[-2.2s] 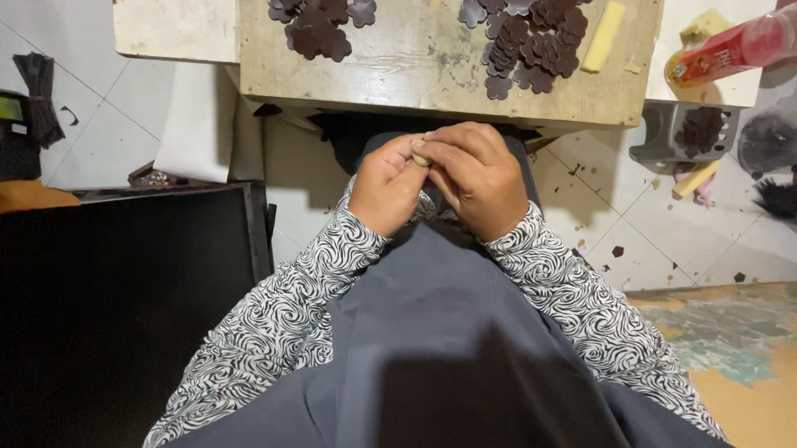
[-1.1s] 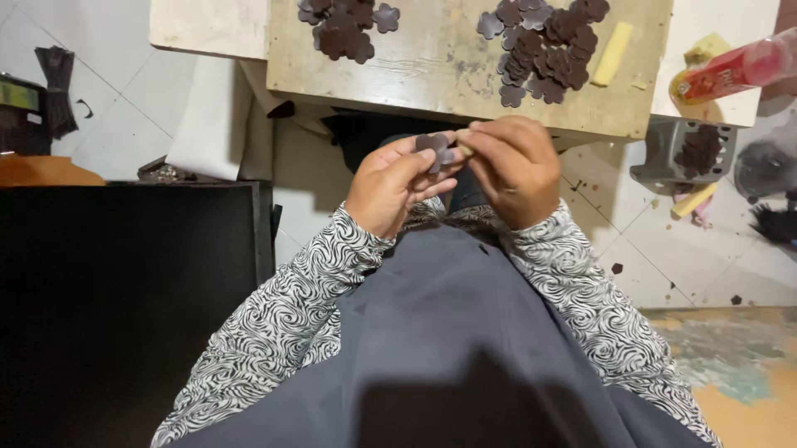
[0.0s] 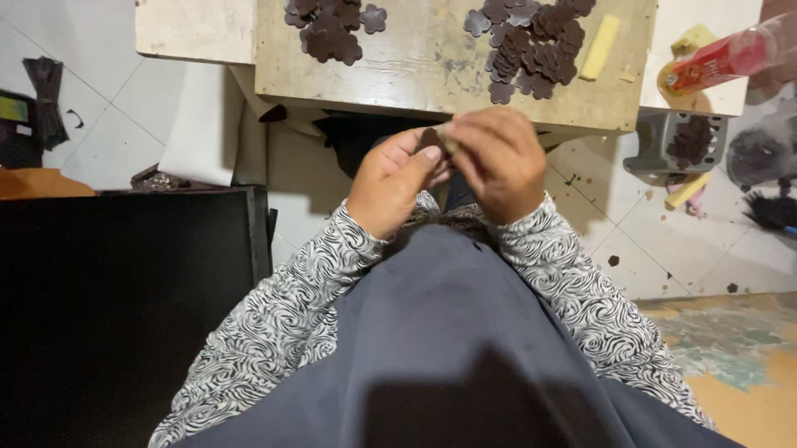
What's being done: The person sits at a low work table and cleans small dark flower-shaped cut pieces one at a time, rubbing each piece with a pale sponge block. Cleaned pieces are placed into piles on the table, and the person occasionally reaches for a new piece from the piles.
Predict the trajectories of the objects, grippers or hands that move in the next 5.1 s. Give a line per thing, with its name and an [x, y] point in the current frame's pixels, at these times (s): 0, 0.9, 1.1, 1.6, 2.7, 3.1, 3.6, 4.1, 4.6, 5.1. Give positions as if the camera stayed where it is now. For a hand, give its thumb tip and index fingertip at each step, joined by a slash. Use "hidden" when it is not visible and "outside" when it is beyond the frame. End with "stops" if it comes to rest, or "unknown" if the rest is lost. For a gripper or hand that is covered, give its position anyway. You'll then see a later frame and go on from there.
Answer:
dark flower-shaped piece: [432, 142] [522, 38] [502, 59] [492, 79] [461, 103] [471, 85] [467, 86] [471, 104] hidden hidden
small pale sponge block: [448, 139] [548, 59] [548, 54] [541, 60] [487, 100] [495, 97] [503, 95] [512, 92] [474, 99] [468, 99]
left hand: [436, 145]/[455, 133] [515, 53]/[535, 42] [496, 65]/[518, 49] [481, 89]/[503, 66] [463, 103]/[489, 91] [460, 78]/[472, 95] [444, 81]/[473, 86] [451, 103]/[475, 91] [466, 123]/[489, 100] [466, 125]/[491, 102]
right hand: [453, 142]/[456, 127] [559, 62]/[557, 41] [555, 59]/[564, 31] [552, 69]/[557, 40] [493, 104]/[495, 80] [476, 120]/[482, 103] [493, 123]/[495, 104] [514, 97]/[518, 76] [497, 120]/[491, 107] [474, 126]/[475, 110]

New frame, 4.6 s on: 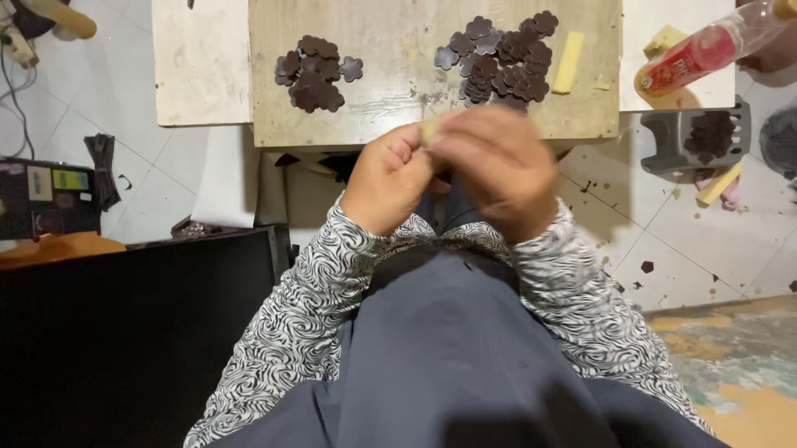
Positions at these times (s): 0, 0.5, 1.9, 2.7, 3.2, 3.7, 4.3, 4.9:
dark flower-shaped piece: hidden hidden [429, 137] [439, 149] [421, 127] [421, 128] [431, 134] [442, 140]
small pale sponge block: [431, 132] [427, 132] [465, 121] [490, 105] [418, 137] [415, 144] [419, 136] [469, 143]
left hand: [437, 151]/[459, 127] [435, 154]/[459, 129] [425, 152]/[439, 123] [402, 144]/[455, 129] [408, 149]/[432, 124] [405, 133]/[430, 110] [429, 145]/[446, 121] [421, 146]/[427, 145]
right hand: [458, 147]/[445, 138] [439, 154]/[433, 141] [478, 124]/[467, 105] [496, 125]/[503, 90] [432, 159]/[428, 137] [428, 168]/[425, 151] [436, 154]/[426, 135] [482, 142]/[473, 128]

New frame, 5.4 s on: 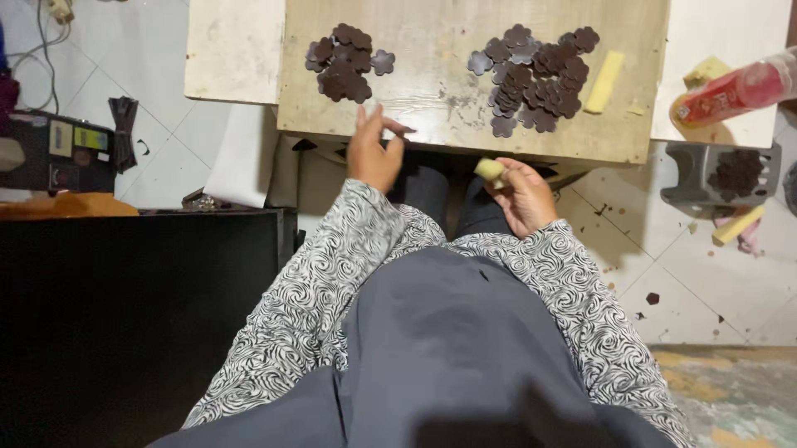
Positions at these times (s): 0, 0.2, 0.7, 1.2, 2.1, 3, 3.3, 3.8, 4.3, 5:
dark flower-shaped piece: [401, 128] [361, 69] [397, 88] stops
small pale sponge block: [491, 171] [489, 165] [484, 155] [479, 177] [624, 163] outside outside hidden hidden hidden
plastic bottle with red label: [745, 92] [745, 92] [745, 92] [745, 92] [745, 92] [761, 80] [744, 82] [746, 68] outside [499, 14]
dark flower-shaped piece: [479, 62] [479, 62] [479, 62] [479, 62] [479, 62] [474, 65] [461, 80] [454, 70] [456, 69] hidden
left hand: [399, 133]/[399, 123] [369, 78]/[360, 53] [470, 158]/[455, 116] [465, 178]/[469, 168] [485, 63]/[469, 23] [483, 71]/[485, 52] [472, 87]/[475, 66] [470, 92]/[470, 52] [468, 92]/[468, 52] [460, 84]/[466, 41]
right hand: [499, 167]/[492, 157] [495, 169]/[487, 156] [489, 157]/[479, 154] [488, 162]/[476, 161] [618, 152]/[641, 139] outside outside outside outside [482, 26]/[461, 14]

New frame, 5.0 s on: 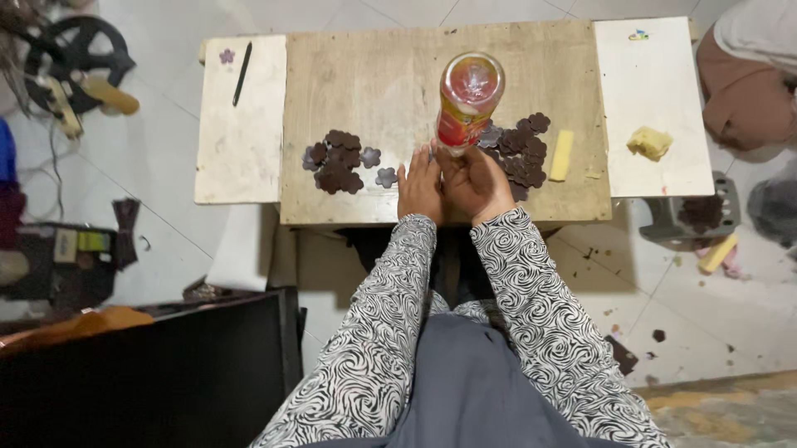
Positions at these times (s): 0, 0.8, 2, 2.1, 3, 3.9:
small pale sponge block: hidden [490, 105] hidden hidden [446, 110] [494, 183]
plastic bottle with red label: [466, 109] [430, 134] [334, 79] [326, 82] [335, 98] [335, 98]
left hand: [441, 165]/[441, 130] [453, 172]/[443, 145] [455, 177]/[440, 143] [451, 170]/[437, 136] [449, 168]/[446, 145] [453, 175]/[444, 146]
right hand: [453, 122]/[434, 114] [485, 96]/[492, 78] [329, 40]/[320, 10] [307, 46]/[296, 15] [434, 99]/[442, 85] [483, 170]/[491, 158]

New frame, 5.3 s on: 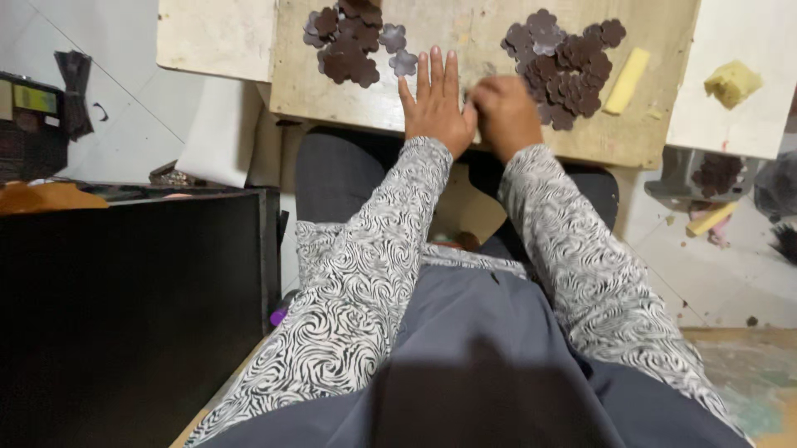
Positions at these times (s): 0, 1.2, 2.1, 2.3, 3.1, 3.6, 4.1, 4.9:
small pale sponge block: hidden [533, 105] [556, 82] [529, 96] [527, 100] [575, 89] [538, 85] [527, 120]
dark flower-shaped piece: hidden [492, 89] [518, 95] [508, 85] [511, 81] [511, 92] [514, 96] [518, 103]
left hand: [470, 100]/[450, 38] [501, 98]/[490, 78] [504, 103]/[528, 91] [493, 88]/[513, 92] [492, 87]/[503, 97] [488, 98]/[511, 93] [511, 97]/[537, 89] [508, 105]/[517, 83]
right hand: [471, 93]/[463, 79] [541, 98]/[551, 87] [554, 111]/[559, 81] [538, 122]/[543, 102] [522, 123]/[529, 110] [555, 114]/[565, 93] [547, 114]/[556, 90] [537, 127]/[536, 110]

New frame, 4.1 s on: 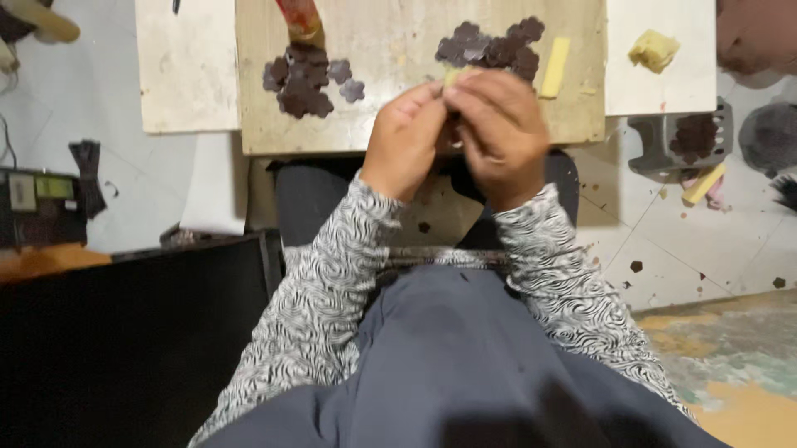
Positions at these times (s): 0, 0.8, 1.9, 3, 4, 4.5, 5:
small pale sponge block: [456, 81] [457, 114] [445, 99] [433, 109] [440, 96] [446, 92] [451, 88]
dark flower-shaped piece: [446, 96] [448, 101] hidden [432, 93] [432, 111] [428, 102] [426, 105]
left hand: [441, 97]/[464, 86] [439, 104]/[442, 84] [442, 114]/[459, 106] [411, 85]/[443, 85] [426, 120]/[437, 78] [405, 98]/[425, 76] [407, 102]/[422, 82]
right hand: [473, 104]/[469, 82] [468, 118]/[461, 103] [466, 110]/[455, 89] [436, 135]/[437, 124] [465, 112]/[447, 96] [415, 146]/[407, 135] [455, 117]/[447, 93]

